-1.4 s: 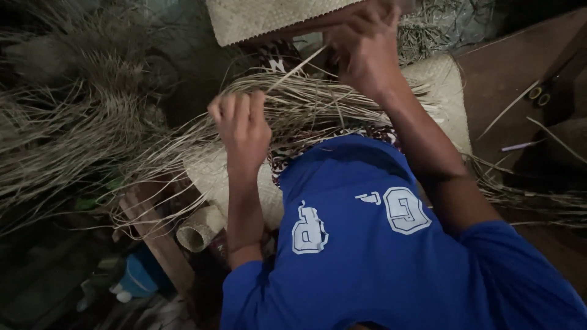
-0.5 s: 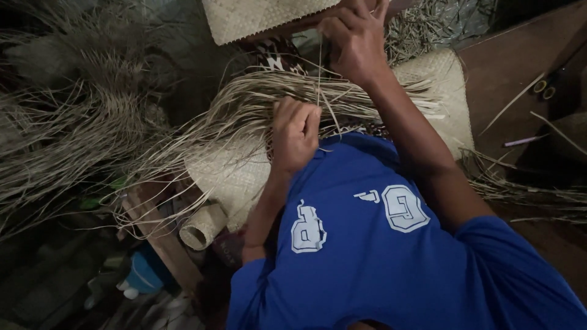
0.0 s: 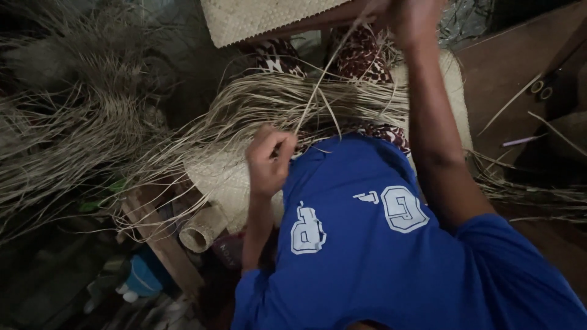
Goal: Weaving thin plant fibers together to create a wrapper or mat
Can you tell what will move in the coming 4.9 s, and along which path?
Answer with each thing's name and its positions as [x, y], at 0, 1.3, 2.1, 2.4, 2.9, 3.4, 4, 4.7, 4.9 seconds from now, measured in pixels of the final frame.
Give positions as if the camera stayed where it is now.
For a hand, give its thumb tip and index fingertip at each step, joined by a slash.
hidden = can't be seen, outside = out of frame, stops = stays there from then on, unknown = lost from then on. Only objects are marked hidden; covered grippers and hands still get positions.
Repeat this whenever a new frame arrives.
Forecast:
long thin pale plant fiber strip: [320, 81] [294, 74] [357, 34] [363, 48] [378, 43] [336, 43] [339, 52] [298, 106] [310, 72]
left hand: [292, 135]/[294, 142] [293, 125]/[295, 118] [353, 95]/[354, 90] [360, 105]/[362, 101] [368, 122]/[370, 126] [323, 98]/[332, 96] [327, 98]/[332, 96] [292, 138]/[298, 136] [295, 114]/[305, 125]

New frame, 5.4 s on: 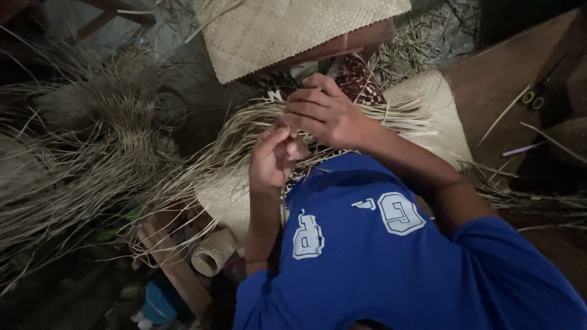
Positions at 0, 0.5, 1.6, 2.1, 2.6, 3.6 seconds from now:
long thin pale plant fiber strip: [293, 124] [301, 94] [298, 109] [301, 101] [312, 97] [335, 87]
left hand: [285, 133]/[290, 134] [263, 150]/[267, 155] [294, 113]/[293, 108] [256, 153]/[257, 151] [97, 222]/[79, 211] [287, 125]/[290, 126]
right hand: [286, 125]/[278, 112] [347, 57]/[337, 52] [313, 111]/[297, 105] [362, 62]/[357, 49] [429, 49]/[421, 39] [372, 66]/[372, 63]

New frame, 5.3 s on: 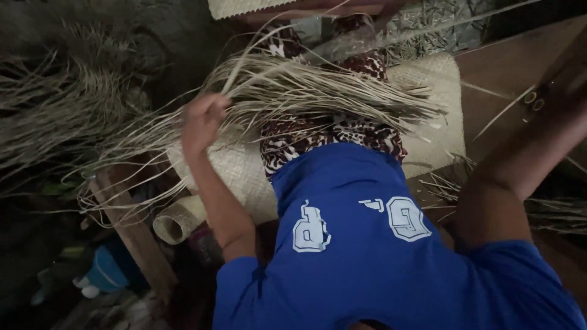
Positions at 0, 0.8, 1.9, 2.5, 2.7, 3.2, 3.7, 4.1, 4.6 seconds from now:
long thin pale plant fiber strip: [249, 50] [323, 56] [304, 68] [339, 86] [338, 86] [341, 65] [356, 66] [345, 79] [326, 78]
left hand: [221, 100]/[228, 102] [293, 99]/[298, 109] [300, 106]/[301, 111] [318, 143]/[315, 153] [298, 148]/[298, 159] [340, 81]/[340, 70] [343, 104]/[345, 103] [298, 143]/[302, 150] [300, 114]/[308, 113]
right hand: outside [300, 89]/[296, 79] [313, 97]/[306, 92] [361, 50]/[364, 31] [396, 42]/[389, 31] [345, 63]/[348, 55] [380, 34]/[375, 18] [406, 31]/[397, 28] [347, 55]/[336, 47]

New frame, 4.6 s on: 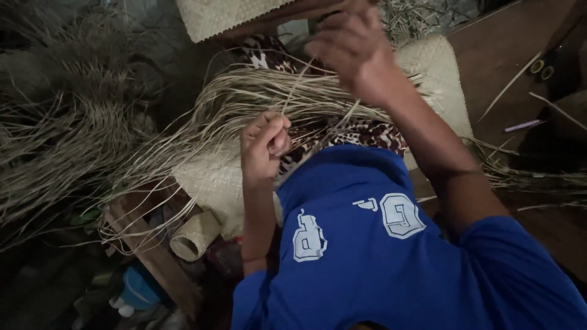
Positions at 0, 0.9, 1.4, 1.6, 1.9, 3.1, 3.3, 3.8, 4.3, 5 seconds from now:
long thin pale plant fiber strip: [296, 85] [262, 79] [270, 113] [270, 107] [284, 81] [301, 92] [300, 97] [308, 130] [279, 201] [259, 125]
left hand: [278, 124]/[286, 122] [239, 146]/[239, 135] [256, 138]/[261, 129] [238, 157]/[239, 146] [262, 151]/[264, 148] [301, 103]/[297, 96] [301, 108]/[304, 109] [312, 200]/[317, 205] [253, 216]/[200, 200] [253, 160]/[260, 157]
right hand: [313, 59]/[299, 54] [321, 57]/[310, 33] [291, 91]/[278, 95] [315, 66]/[302, 69] [337, 50]/[330, 44] [306, 86]/[299, 79] [319, 92]/[297, 89] [317, 68]/[303, 69] [342, 40]/[334, 28] [277, 79]/[266, 85]

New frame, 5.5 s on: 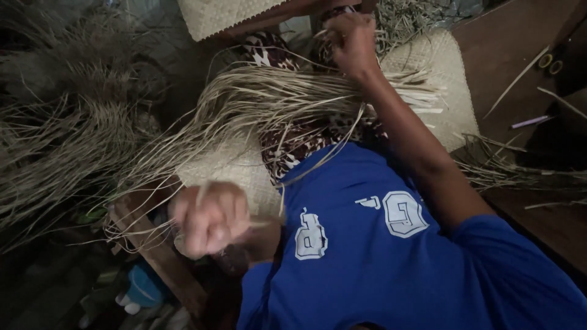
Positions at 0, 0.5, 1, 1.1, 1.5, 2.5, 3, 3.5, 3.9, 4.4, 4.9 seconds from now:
long thin pale plant fiber strip: [252, 223] [278, 143] [276, 173] [257, 146] [286, 188] [279, 218] [286, 198] [267, 268] [306, 166] [187, 208] [317, 196]
left hand: [216, 214]/[207, 213] [268, 137]/[279, 145] [272, 231]/[279, 227] [251, 163]/[259, 172] [292, 82]/[289, 78] [286, 114]/[292, 105] [264, 113]/[263, 113] [203, 138]/[196, 132] [271, 92]/[266, 89] [287, 82]/[260, 61] [253, 96]/[247, 92]
right hand: [340, 42]/[327, 26] [278, 112]/[266, 114] [316, 30]/[311, 37] [317, 33]/[310, 40] [303, 78]/[289, 74] [291, 96]/[287, 111] [280, 84]/[275, 90] [314, 70]/[298, 59] [276, 95]/[273, 96] [291, 65]/[291, 67] [295, 58]/[298, 62]

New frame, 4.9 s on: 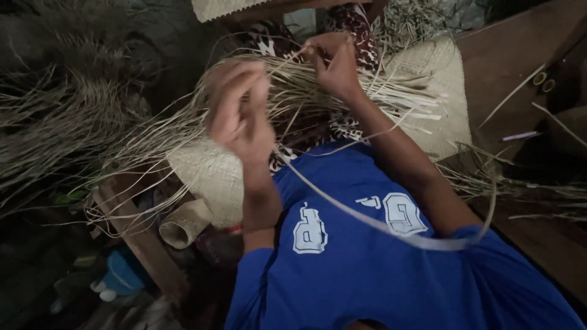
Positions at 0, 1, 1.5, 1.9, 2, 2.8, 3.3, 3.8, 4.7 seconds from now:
long thin pale plant fiber strip: [316, 190] [328, 191] [221, 167] [371, 290] [311, 289] [297, 156] [327, 110] [322, 74] [295, 129]
left hand: [264, 80]/[260, 75] [284, 86]/[286, 83] [139, 209]/[140, 199] [114, 219]/[88, 211] [220, 98]/[207, 91] [277, 40]/[255, 20] [283, 13]/[279, 13] [282, 29]/[288, 19] [239, 22]/[230, 11]
right hand: [305, 48]/[306, 52] [288, 79]/[288, 80] [317, 60]/[311, 54] [321, 26]/[315, 18] [306, 39]/[291, 21] [299, 50]/[296, 48] [303, 44]/[296, 45] [335, 19]/[324, 16] [333, 39]/[332, 31]

